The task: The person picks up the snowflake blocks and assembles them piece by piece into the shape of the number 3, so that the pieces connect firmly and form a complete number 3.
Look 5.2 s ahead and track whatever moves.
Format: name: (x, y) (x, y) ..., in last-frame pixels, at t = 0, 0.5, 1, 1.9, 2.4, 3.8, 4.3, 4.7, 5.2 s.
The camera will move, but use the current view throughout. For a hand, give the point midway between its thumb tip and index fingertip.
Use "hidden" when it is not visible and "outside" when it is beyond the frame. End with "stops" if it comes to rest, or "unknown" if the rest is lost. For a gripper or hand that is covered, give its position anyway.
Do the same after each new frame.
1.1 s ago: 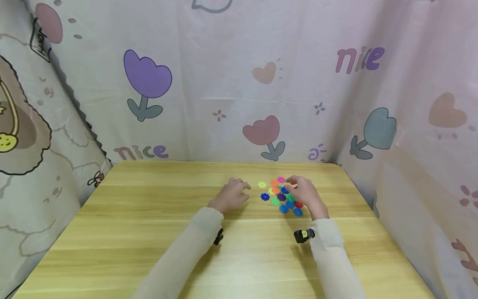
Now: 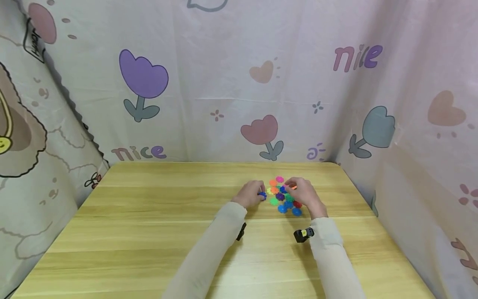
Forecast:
dark blue snowflake block: (262, 195) (256, 195) (239, 199) (226, 208) (226, 209) (234, 211) stops
purple snowflake block: (280, 197) (280, 197) (279, 196) (282, 193) (276, 191) (246, 206) (244, 207) stops
left hand: (260, 197) (253, 195) (235, 200) (221, 209) (220, 210) (228, 213) (231, 212) stops
right hand: (282, 188) (278, 192) (275, 196) (276, 197) (270, 193) (241, 209) (237, 210) stops

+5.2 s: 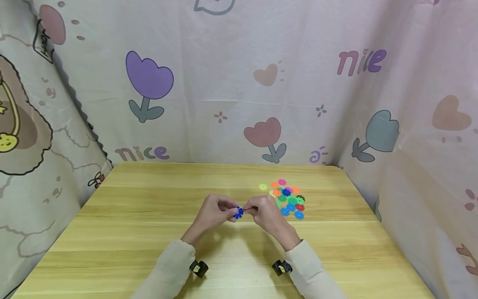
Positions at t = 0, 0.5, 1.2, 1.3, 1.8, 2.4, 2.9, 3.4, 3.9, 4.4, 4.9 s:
light blue snowflake block: (285, 212) (285, 212) (285, 212) (285, 212) (284, 211) (283, 211) (283, 213) (277, 210) (268, 208) (260, 207) (253, 210)
right hand: (239, 212) (245, 205) (276, 205) (277, 206) (278, 213) (279, 215) (278, 213) (273, 210) (264, 209) (256, 210) (248, 213)

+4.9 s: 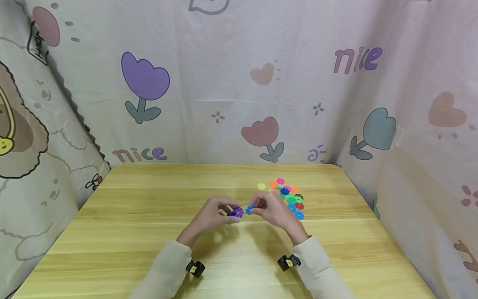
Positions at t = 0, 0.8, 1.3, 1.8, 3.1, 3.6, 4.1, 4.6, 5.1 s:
light blue snowflake block: (250, 209) (246, 213) (243, 216) (243, 210) (244, 208) (242, 209) (239, 207) stops
right hand: (245, 212) (241, 216) (238, 219) (239, 213) (241, 208) (241, 208) (256, 203) (274, 199) (282, 205)

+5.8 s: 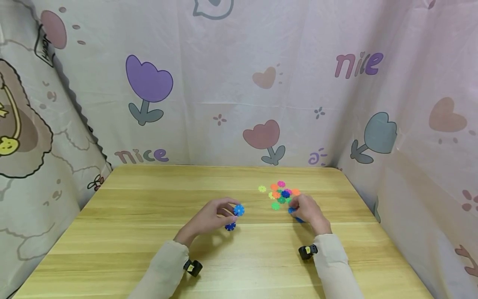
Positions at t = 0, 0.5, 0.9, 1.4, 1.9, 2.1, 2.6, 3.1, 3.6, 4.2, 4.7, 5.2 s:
light blue snowflake block: (292, 210) (291, 210) (292, 209) (290, 210) (291, 211) (291, 209) (277, 203) (261, 203) (251, 205) (248, 205) stops
right hand: (287, 213) (287, 213) (287, 213) (286, 213) (285, 214) (284, 214) (271, 204) (256, 206) (247, 208) (242, 208) stops

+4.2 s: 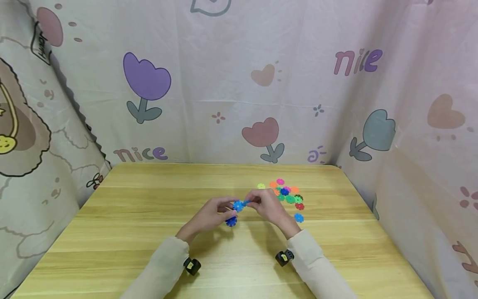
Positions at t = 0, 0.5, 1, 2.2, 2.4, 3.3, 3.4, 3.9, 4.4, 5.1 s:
dark blue snowflake block: (232, 221) (230, 220) (229, 220) (234, 223) (232, 225) (227, 227) stops
purple snowflake block: hidden hidden hidden (236, 215) (233, 217) (228, 218) stops
light blue snowflake block: (238, 206) (238, 205) (237, 205) (239, 207) (236, 209) (230, 212) stops
light blue snowflake block: (246, 203) (247, 202) (245, 203) (245, 203) (241, 204) (235, 202) stops
right hand: (241, 206) (241, 205) (240, 204) (240, 205) (238, 207) (266, 197) (267, 198) (267, 203) (266, 205) (269, 207)

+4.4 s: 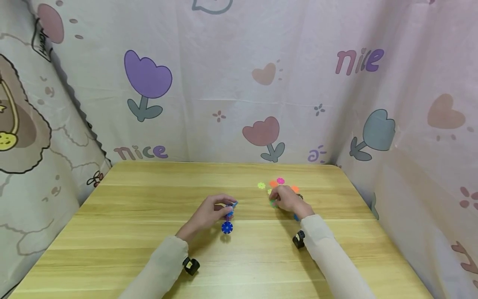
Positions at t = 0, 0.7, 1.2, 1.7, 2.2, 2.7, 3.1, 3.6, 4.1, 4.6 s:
light green snowflake block: (273, 203) (274, 203) (273, 205) (264, 200) (256, 199) (249, 201) (246, 202) stops
right hand: (267, 204) (269, 206) (268, 203) (259, 199) (251, 198) (244, 200) (240, 202) stops

